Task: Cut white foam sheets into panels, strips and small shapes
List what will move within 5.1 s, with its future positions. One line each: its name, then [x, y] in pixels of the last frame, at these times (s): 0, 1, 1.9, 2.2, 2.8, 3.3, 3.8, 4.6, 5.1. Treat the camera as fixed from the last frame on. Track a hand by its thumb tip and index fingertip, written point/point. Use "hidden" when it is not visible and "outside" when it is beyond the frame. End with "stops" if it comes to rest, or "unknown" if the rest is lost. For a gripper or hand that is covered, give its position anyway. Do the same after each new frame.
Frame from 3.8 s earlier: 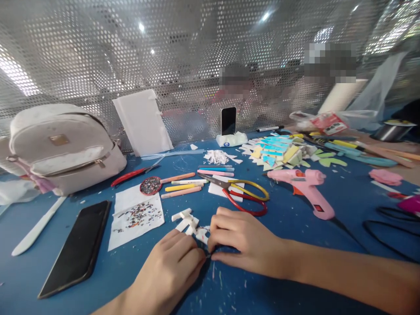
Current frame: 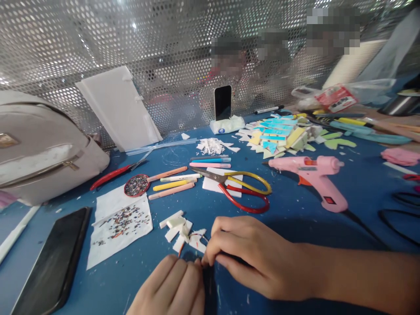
right hand: [220, 256]/[210, 265] [219, 257]/[209, 266] [218, 260]/[209, 267] [216, 263]/[208, 268] [207, 271]/[204, 264] [206, 266]/[205, 267] [205, 264]/[205, 268] [207, 267]/[205, 266] [207, 269]/[205, 266]

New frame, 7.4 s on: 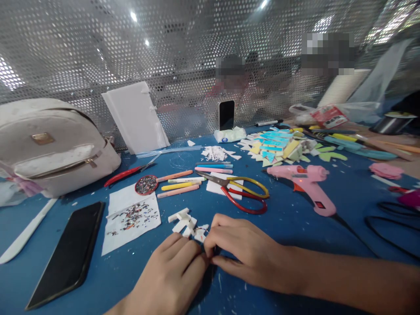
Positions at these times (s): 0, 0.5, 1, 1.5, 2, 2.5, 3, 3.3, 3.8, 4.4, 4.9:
left hand: [204, 260]/[206, 270] [199, 254]/[208, 262] [204, 254]/[212, 258] [195, 251]/[206, 256] [195, 251]/[206, 257] [197, 252]/[207, 259] [197, 252]/[207, 260] [197, 251]/[206, 260] [197, 251]/[207, 259] [197, 252]/[208, 262] [198, 253]/[207, 263]
right hand: [213, 254]/[211, 258] [211, 258]/[211, 252] [212, 255]/[211, 253] [212, 251]/[214, 253] [215, 247]/[215, 255] [218, 245]/[215, 259] [217, 245]/[216, 259] [216, 245]/[217, 260] [218, 245]/[216, 261] [214, 246]/[212, 262] [222, 242]/[222, 265]

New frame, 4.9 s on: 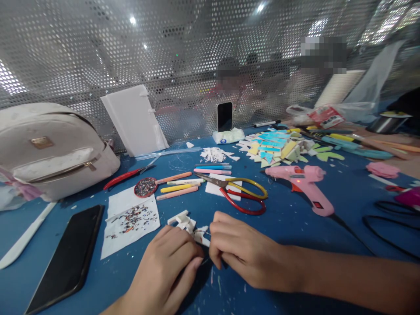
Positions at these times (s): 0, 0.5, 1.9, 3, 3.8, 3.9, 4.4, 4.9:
left hand: [197, 255]/[206, 265] [213, 266]/[208, 260] [195, 244]/[201, 254] [209, 260]/[208, 261] [205, 254]/[203, 258] [205, 254]/[203, 259] [204, 256]/[209, 260] [201, 251]/[207, 255]
right hand: [221, 244]/[220, 267] [212, 251]/[213, 262] [215, 246]/[211, 247] [215, 256]/[213, 257] [212, 261]/[208, 257] [212, 264]/[208, 258] [209, 263]/[209, 260] [210, 254]/[210, 258]

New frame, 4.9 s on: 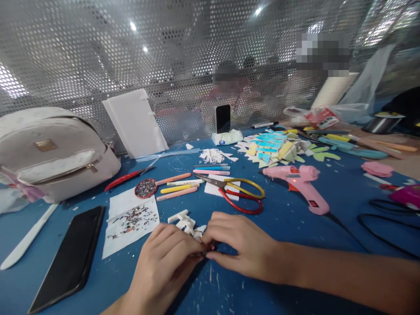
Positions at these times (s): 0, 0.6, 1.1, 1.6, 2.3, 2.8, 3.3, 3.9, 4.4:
left hand: [200, 249]/[205, 253] [202, 249]/[202, 253] [202, 250]/[206, 254] [199, 252]/[208, 259] [202, 253]/[207, 259] [199, 250]/[206, 257] [201, 252]/[206, 261] [198, 252]/[206, 264] [195, 255]/[206, 266]
right hand: [209, 252]/[209, 256] [209, 247]/[210, 251] [207, 251]/[211, 253] [205, 261]/[211, 259] [204, 265]/[212, 259] [206, 258]/[212, 258] [208, 255]/[211, 259] stops

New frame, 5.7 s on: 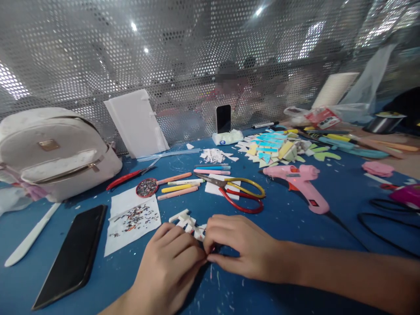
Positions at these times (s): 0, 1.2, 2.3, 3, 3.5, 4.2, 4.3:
white foam strip ornament on a thread: [188, 223] [188, 223] [188, 227] [187, 224] [200, 166] [225, 145] [213, 146]
left hand: [201, 249]/[208, 259] [198, 253]/[209, 263] [199, 257]/[207, 261] [167, 196]/[169, 202] [192, 100]/[201, 90] [226, 95]/[236, 90] [219, 99]/[227, 95]
right hand: [209, 256]/[211, 258] [209, 258]/[210, 259] [211, 252]/[209, 255] [217, 249]/[206, 251] [218, 260]/[209, 263] [219, 264]/[214, 272] [220, 264]/[215, 272]

